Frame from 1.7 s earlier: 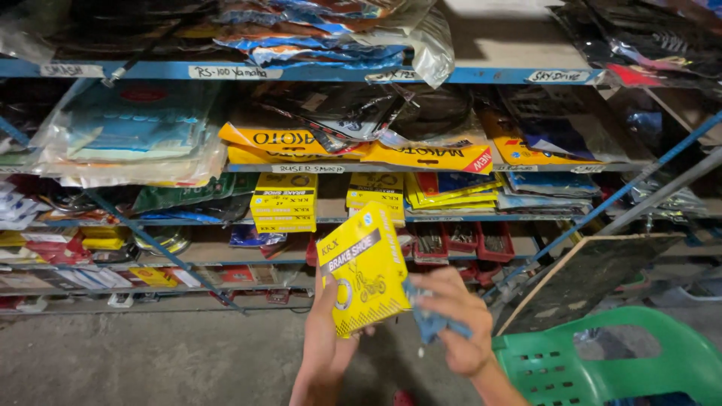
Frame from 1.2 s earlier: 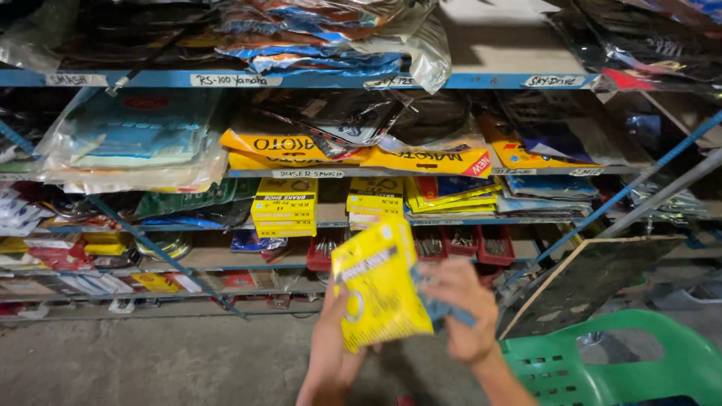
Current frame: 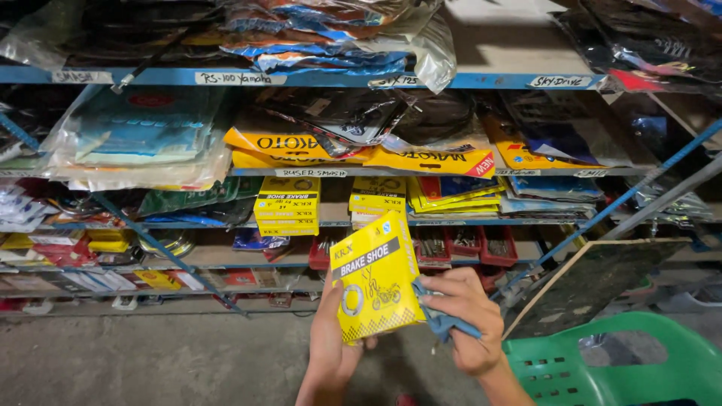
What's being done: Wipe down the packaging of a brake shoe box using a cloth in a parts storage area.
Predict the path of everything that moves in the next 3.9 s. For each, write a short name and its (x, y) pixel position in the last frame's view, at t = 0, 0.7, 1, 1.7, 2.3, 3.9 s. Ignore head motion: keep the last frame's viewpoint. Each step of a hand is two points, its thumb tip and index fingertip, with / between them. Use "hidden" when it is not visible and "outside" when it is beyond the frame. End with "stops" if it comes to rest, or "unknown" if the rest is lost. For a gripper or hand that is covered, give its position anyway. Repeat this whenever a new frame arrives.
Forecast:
yellow KRX brake shoe box: (377, 279) (386, 282) (396, 292) (391, 293) (366, 270) (397, 291)
blue cloth: (443, 317) (443, 288) (445, 258) (443, 257) (435, 319) (453, 288)
left hand: (341, 286)/(347, 257) (344, 285)/(346, 257) (351, 292)/(352, 267) (348, 294)/(342, 263) (330, 277)/(321, 244) (358, 296)/(355, 265)
right hand: (442, 311)/(423, 294) (437, 290)/(423, 273) (439, 271)/(427, 253) (438, 275)/(430, 248) (440, 313)/(424, 295) (441, 301)/(432, 283)

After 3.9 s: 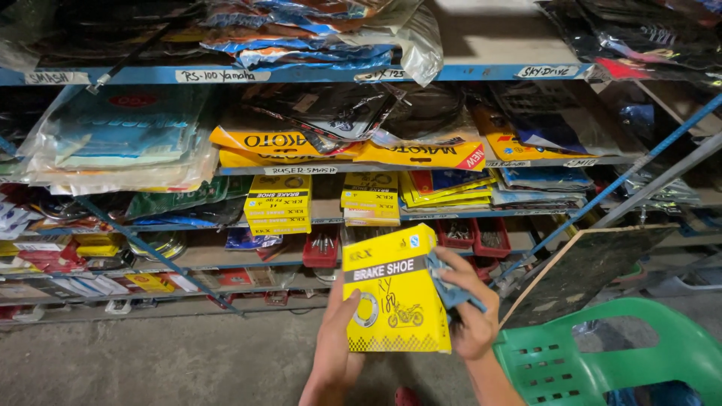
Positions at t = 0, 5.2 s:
yellow KRX brake shoe box: (395, 290) (356, 299)
blue cloth: (451, 286) (338, 358)
left hand: (356, 296)/(353, 265) (338, 394)/(359, 376)
right hand: (439, 299)/(430, 282) (336, 362)/(318, 341)

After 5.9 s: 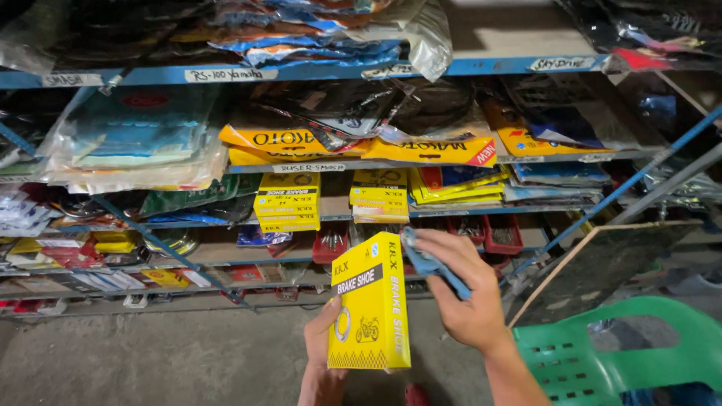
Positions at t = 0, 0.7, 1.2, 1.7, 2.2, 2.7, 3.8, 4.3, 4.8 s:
yellow KRX brake shoe box: (370, 302) (380, 304) (382, 304) (352, 274) (359, 264) (395, 246) (326, 268) (319, 277) (327, 285)
blue cloth: (431, 264) (424, 285) (421, 281) (439, 301) (465, 284) (433, 319) (398, 281) (387, 292) (374, 296)
left hand: (338, 300)/(357, 293) (354, 302)/(366, 290) (354, 303)/(366, 298) (322, 287)/(339, 269) (344, 285)/(343, 254) (376, 273)/(382, 251) (306, 289)/(323, 260) (291, 300)/(314, 269) (296, 316)/(320, 280)
right hand: (429, 280)/(416, 244) (418, 296)/(406, 276) (418, 292)/(404, 274) (435, 310)/(428, 278) (474, 273)/(459, 251) (433, 310)/(436, 291) (391, 301)/(379, 260) (395, 320)/(373, 269) (385, 316)/(369, 281)

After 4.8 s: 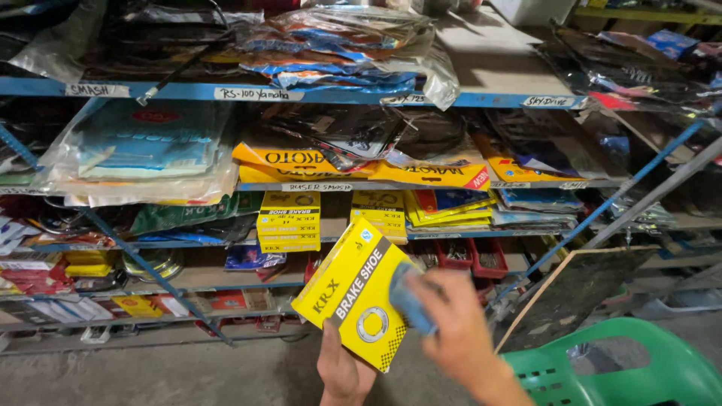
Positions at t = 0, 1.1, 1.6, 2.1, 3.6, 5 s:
yellow KRX brake shoe box: (358, 293) (355, 295) (356, 299) (365, 296) (368, 308) (359, 305)
blue cloth: (410, 299) (369, 361) (367, 341) (373, 325) (379, 285) (406, 298)
left hand: (329, 324)/(349, 289) (310, 322)/(342, 293) (310, 317)/(339, 289) (315, 315)/(347, 291) (320, 320)/(362, 289) (306, 317)/(347, 283)
right hand: (419, 319)/(407, 284) (371, 364)/(356, 342) (370, 348)/(353, 325) (372, 334)/(360, 309) (380, 306)/(365, 265) (412, 284)/(402, 276)

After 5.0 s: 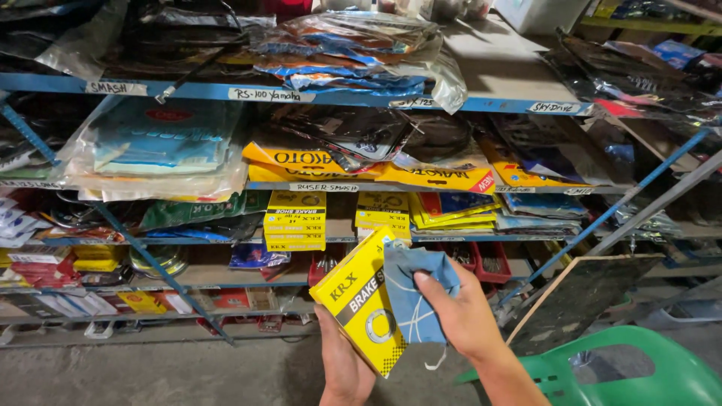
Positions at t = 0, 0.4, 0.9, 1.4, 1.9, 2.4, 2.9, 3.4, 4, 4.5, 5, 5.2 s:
yellow KRX brake shoe box: (368, 300) (363, 295) (366, 298) (364, 299) (376, 309) (385, 320) (396, 318) (397, 317) (391, 312) (390, 302) (370, 288) (371, 291)
blue cloth: (416, 293) (365, 304) (396, 275) (399, 270) (408, 264) (404, 261) (414, 261) (417, 261) (416, 266) (407, 282) (382, 317) (389, 297)
left hand: (316, 310)/(356, 278) (310, 309)/(346, 274) (314, 312)/(349, 278) (341, 311)/(355, 292) (340, 312)/(360, 300) (336, 316)/(361, 304) (344, 310)/(371, 300) (343, 308)/(372, 298) (345, 305)/(371, 298) (354, 301)/(380, 291) (330, 297)/(358, 279) (331, 300)/(362, 284)
right hand: (422, 279)/(412, 272) (384, 326)/(374, 299) (400, 302)/(393, 264) (403, 292)/(400, 255) (415, 290)/(406, 255) (414, 287)/(400, 253) (420, 288)/(407, 259) (421, 288)/(407, 259) (417, 289)/(407, 265) (413, 296)/(405, 269) (390, 329)/(382, 297) (392, 321)/(380, 294)

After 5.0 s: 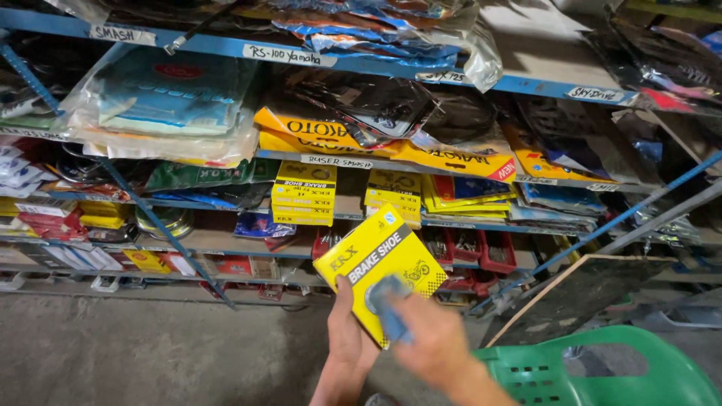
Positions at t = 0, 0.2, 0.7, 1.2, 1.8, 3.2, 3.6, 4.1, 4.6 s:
yellow KRX brake shoe box: (379, 274) (380, 276) (393, 298) (402, 308) (404, 302) (369, 273) (367, 273) (375, 277) (406, 265)
blue cloth: (390, 307) (399, 287) (415, 258) (433, 249) (413, 275) (411, 281) (394, 307) (414, 306) (448, 323)
left hand: (337, 280)/(367, 263) (338, 283)/(370, 269) (347, 290)/(390, 278) (407, 338)/(412, 306) (407, 339)/(414, 316) (355, 298)/(363, 272) (352, 305)/(362, 278) (340, 295)/(362, 266) (365, 303)/(370, 267)
right hand: (397, 319)/(392, 286) (400, 311)/(391, 283) (407, 275)/(409, 245) (427, 255)/(434, 233) (402, 287)/(404, 267) (412, 306)/(400, 273) (388, 325)/(386, 304) (410, 317)/(409, 288) (448, 300)/(436, 287)

